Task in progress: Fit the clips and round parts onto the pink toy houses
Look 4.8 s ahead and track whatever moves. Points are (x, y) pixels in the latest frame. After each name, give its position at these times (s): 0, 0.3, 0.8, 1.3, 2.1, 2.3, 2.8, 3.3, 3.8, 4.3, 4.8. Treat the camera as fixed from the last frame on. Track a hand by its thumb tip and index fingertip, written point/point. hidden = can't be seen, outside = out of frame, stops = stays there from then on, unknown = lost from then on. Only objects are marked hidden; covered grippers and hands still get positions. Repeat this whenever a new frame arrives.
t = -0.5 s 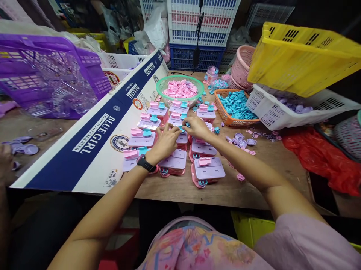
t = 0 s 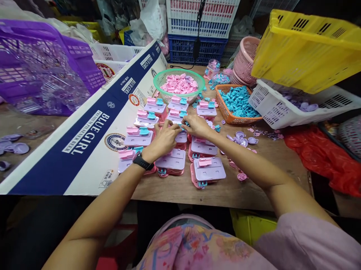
blue plastic clip: hidden hidden (196, 140) (182, 141) (178, 152) (177, 151) (178, 151) stops
blue plastic clip: hidden hidden hidden hidden hidden hidden (209, 136) (220, 105) (208, 118) stops
left hand: (169, 138)/(184, 134) (170, 137)/(181, 138) (195, 143)/(196, 134) (184, 139)/(181, 138) (164, 167)/(180, 156) (164, 167)/(180, 158) (209, 140)/(211, 135) (216, 117)/(223, 93) (198, 125)/(210, 125) (197, 127)/(209, 127) (197, 128)/(207, 128)
right hand: (182, 126)/(182, 125) (182, 127)/(182, 127) (192, 119)/(178, 135) (186, 144)/(181, 136) (180, 150)/(180, 152) (178, 150)/(180, 152) (213, 113)/(201, 124) (217, 110)/(214, 116) (208, 118)/(209, 122) (208, 119)/(207, 122) (216, 129)/(215, 125)

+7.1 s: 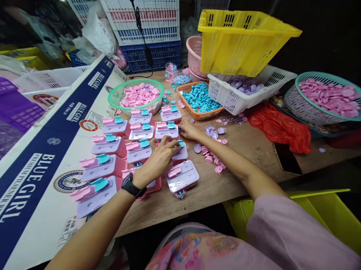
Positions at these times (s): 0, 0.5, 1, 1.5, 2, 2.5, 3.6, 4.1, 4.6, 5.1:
blue plastic clip: hidden (192, 140) (190, 164) (188, 160) (190, 162) (188, 162) (188, 166) (186, 169) stops
round purple plastic part: hidden hidden hidden hidden hidden hidden hidden (157, 154) (112, 162) (77, 147)
left hand: (165, 156)/(182, 150) (182, 150)/(187, 141) (190, 161)/(195, 144) (174, 180)/(189, 168) (178, 180)/(192, 169) (178, 179)/(191, 171) (179, 171)/(189, 167) (154, 135)/(161, 135) (108, 150)/(107, 144) (75, 143)/(81, 136)
right hand: (181, 132)/(176, 129) (196, 141)/(194, 139) (190, 167)/(188, 162) (187, 165)/(191, 165) (189, 165)/(195, 164) (187, 165)/(194, 164) (208, 125)/(206, 126) (161, 149)/(158, 146) (112, 159)/(115, 160) (73, 154)/(87, 155)

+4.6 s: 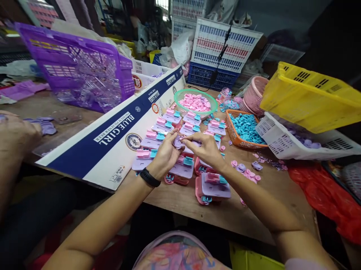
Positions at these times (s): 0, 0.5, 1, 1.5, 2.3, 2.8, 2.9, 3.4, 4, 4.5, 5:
round purple plastic part: (178, 143) (165, 121) (166, 110) (166, 112) (167, 114) (166, 114) (167, 113) hidden hidden hidden hidden
round purple plastic part: hidden hidden hidden hidden hidden hidden hidden hidden (157, 115) (158, 120) (157, 125)
left hand: (178, 133)/(180, 129) (165, 119)/(167, 116) (158, 123)/(165, 111) (159, 117)/(168, 117) (156, 117)/(168, 118) (156, 118)/(168, 119) (156, 118)/(168, 119) (157, 117)/(168, 120) (156, 108)/(159, 108) (145, 123)/(154, 121) (144, 129)/(154, 132)
right hand: (183, 141)/(181, 142) (166, 125)/(166, 130) (168, 112)/(170, 115) (170, 116)/(170, 118) (171, 118)/(171, 119) (172, 117)/(173, 119) (173, 117)/(172, 119) (171, 119)/(171, 121) (157, 121)/(155, 118) (163, 127)/(162, 129) (162, 128)/(163, 130)

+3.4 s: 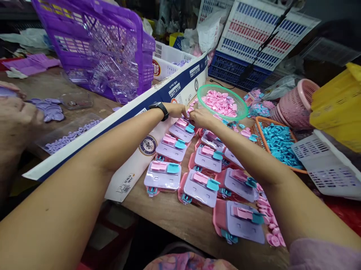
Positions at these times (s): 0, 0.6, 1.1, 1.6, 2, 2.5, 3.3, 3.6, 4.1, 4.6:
round purple plastic part: hidden (182, 117) (179, 122) (177, 127) (175, 128) hidden hidden hidden hidden hidden
round purple plastic part: hidden hidden hidden hidden hidden (201, 141) (187, 145) (182, 143) (174, 138) (165, 150)
left hand: (177, 116)/(188, 120) (182, 108)/(186, 109) (164, 124)/(175, 123) (162, 130)/(172, 134) (160, 130)/(171, 135) (197, 151)/(196, 131) (186, 152)/(182, 142) (186, 150)/(183, 139) (172, 150)/(169, 145) (159, 151)/(163, 153)
right hand: (193, 120)/(192, 122) (181, 125)/(178, 121) (185, 131)/(182, 132) (183, 131)/(183, 134) (182, 131)/(180, 133) (198, 123)/(194, 124) (187, 130)/(189, 135) (179, 129)/(183, 134) (173, 137)/(173, 141) (170, 150)/(169, 150)

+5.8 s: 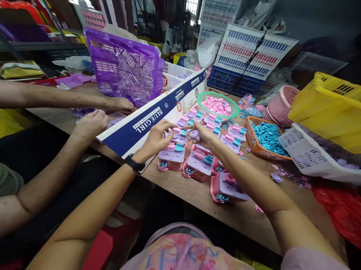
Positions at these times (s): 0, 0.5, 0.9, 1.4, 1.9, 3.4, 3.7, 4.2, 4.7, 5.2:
round purple plastic part: (193, 134) (192, 143) (185, 140) (175, 138) (169, 153) (165, 155) (165, 154) stops
left hand: (175, 133)/(181, 127) (193, 149)/(196, 141) (188, 149)/(184, 135) (179, 142)/(173, 134) (154, 157)/(161, 152) (156, 159)/(165, 152) (182, 147)/(180, 141) (221, 120)/(217, 118) (201, 120)/(209, 121) (201, 123)/(208, 125)
right hand: (191, 118)/(182, 130) (193, 122)/(180, 139) (188, 127)/(184, 144) (183, 136)/(184, 137) (177, 150)/(175, 147) (171, 161)/(168, 156) (178, 159)/(174, 154) (213, 126)/(209, 127) (215, 121)/(211, 122) (212, 123)/(211, 126)

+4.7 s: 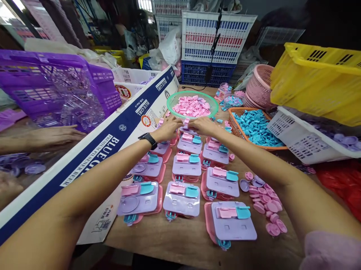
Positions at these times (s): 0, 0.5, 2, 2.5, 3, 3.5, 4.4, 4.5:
round purple plastic part: hidden hidden (185, 138) (183, 139) (183, 142) (188, 147) stops
bunch of round purple parts: hidden hidden hidden hidden hidden hidden (258, 206) (242, 207)
left hand: (175, 132)/(185, 130) (177, 134)/(186, 135) (173, 147)/(184, 146) (170, 146)/(182, 147) (170, 146)/(180, 149) (172, 148)/(180, 145) (271, 220)/(250, 187) (254, 220)/(238, 192)
right hand: (193, 128)/(189, 130) (191, 131)/(190, 134) (192, 145)/(190, 149) (186, 146)/(188, 149) (185, 146)/(188, 149) (241, 149)/(233, 146) (253, 211)/(244, 193) (237, 217)/(231, 199)

